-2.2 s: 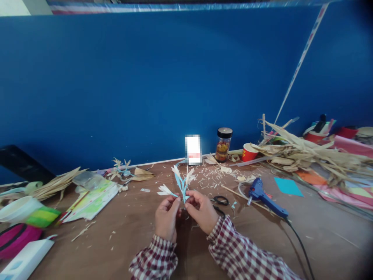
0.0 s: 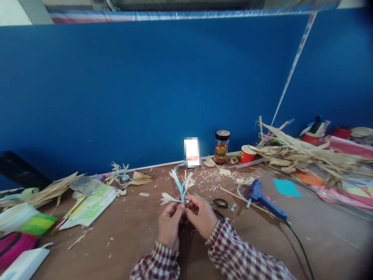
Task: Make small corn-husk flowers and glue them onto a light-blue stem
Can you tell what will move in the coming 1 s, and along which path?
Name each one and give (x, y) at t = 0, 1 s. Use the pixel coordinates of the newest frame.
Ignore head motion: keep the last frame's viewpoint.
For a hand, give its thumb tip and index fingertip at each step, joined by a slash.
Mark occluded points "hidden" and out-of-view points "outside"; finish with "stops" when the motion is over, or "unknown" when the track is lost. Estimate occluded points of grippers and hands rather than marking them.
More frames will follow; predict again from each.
right hand: (185, 209)/(180, 199) (186, 212)/(184, 215)

